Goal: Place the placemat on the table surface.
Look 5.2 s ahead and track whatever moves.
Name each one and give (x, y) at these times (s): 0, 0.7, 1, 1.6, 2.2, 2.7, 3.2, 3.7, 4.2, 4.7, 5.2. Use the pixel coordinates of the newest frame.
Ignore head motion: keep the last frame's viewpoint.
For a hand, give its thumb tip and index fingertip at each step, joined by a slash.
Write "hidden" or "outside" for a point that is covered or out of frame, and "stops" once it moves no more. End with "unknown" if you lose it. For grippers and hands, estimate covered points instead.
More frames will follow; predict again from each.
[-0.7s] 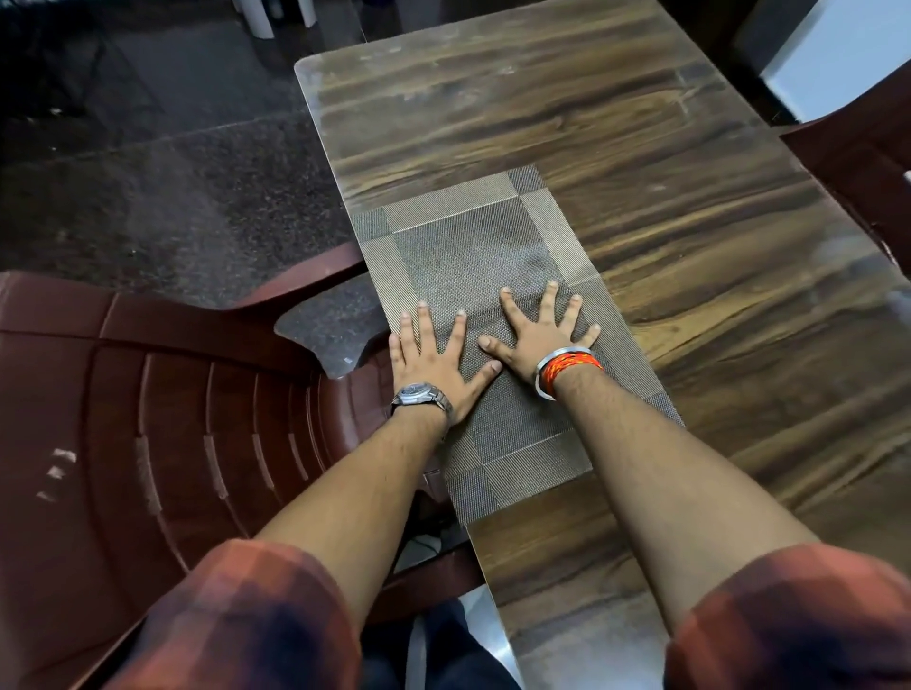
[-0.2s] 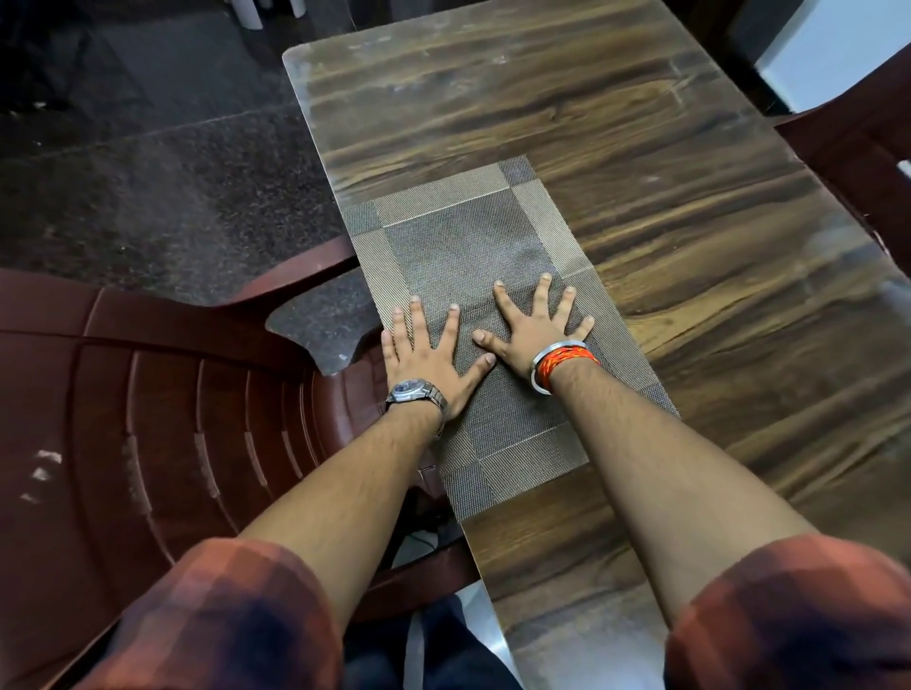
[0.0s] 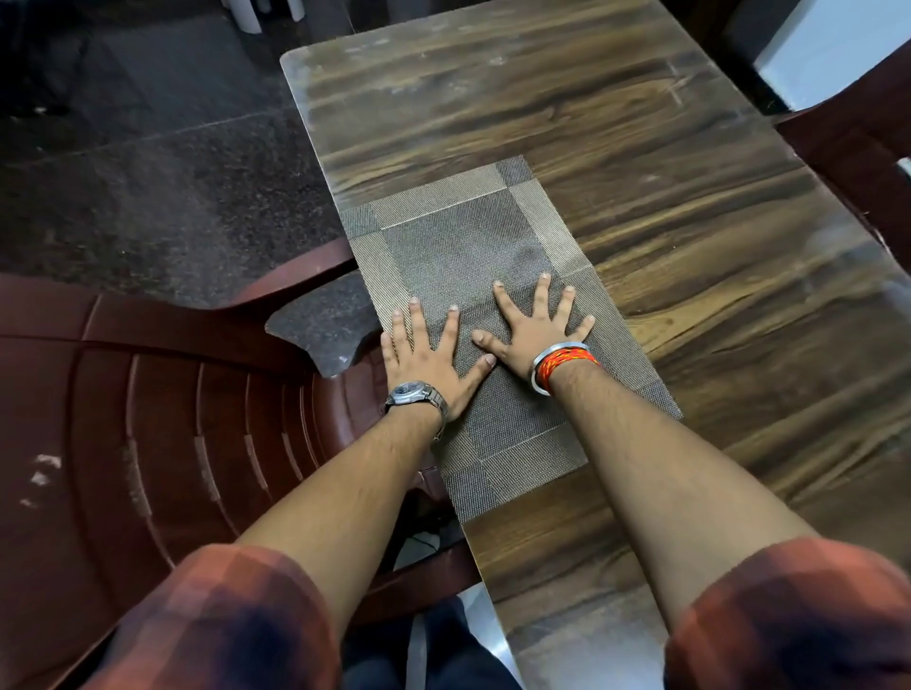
gray-brown woven placemat: hidden outside outside outside outside outside outside outside outside outside (858, 369)
left hand: (489, 352)/(451, 303) (634, 410)/(626, 346) (850, 660)/(849, 567) outside outside outside outside outside outside outside outside/(826, 316)
right hand: (472, 334)/(497, 284) (708, 456)/(779, 419) outside outside outside outside outside outside outside outside outside/(887, 286)

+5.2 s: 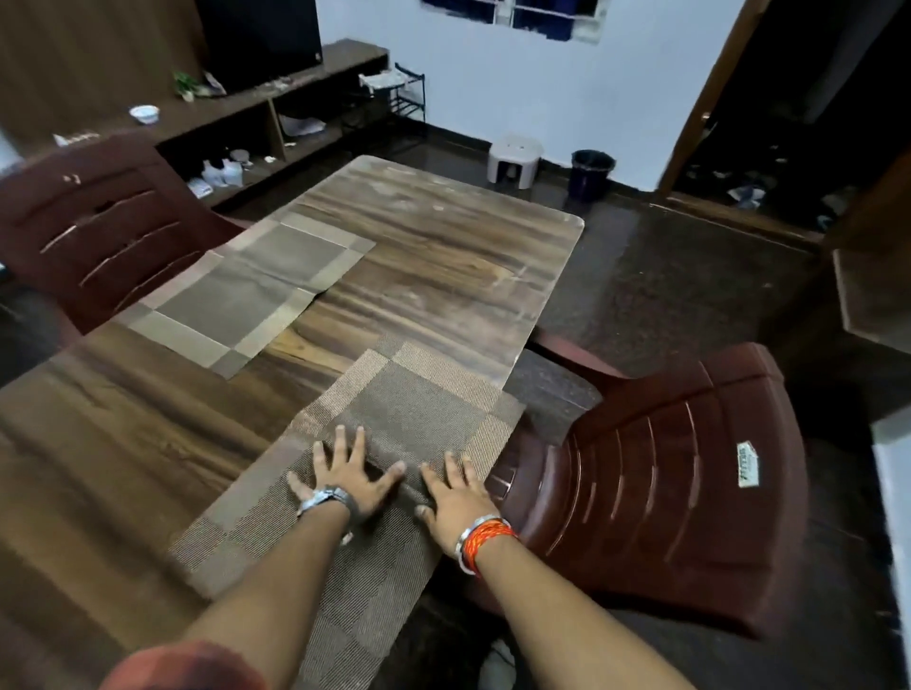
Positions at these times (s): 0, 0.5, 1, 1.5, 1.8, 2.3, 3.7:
gray-brown woven placemat: (356, 498) (387, 440) (407, 385) stops
left hand: (406, 460)/(359, 425) (451, 396)/(389, 364) (465, 349)/(409, 321) (471, 351)/(415, 326) stops
right hand: (418, 503)/(424, 458) (452, 419)/(454, 387) (464, 372)/(464, 344) (470, 379)/(471, 350) stops

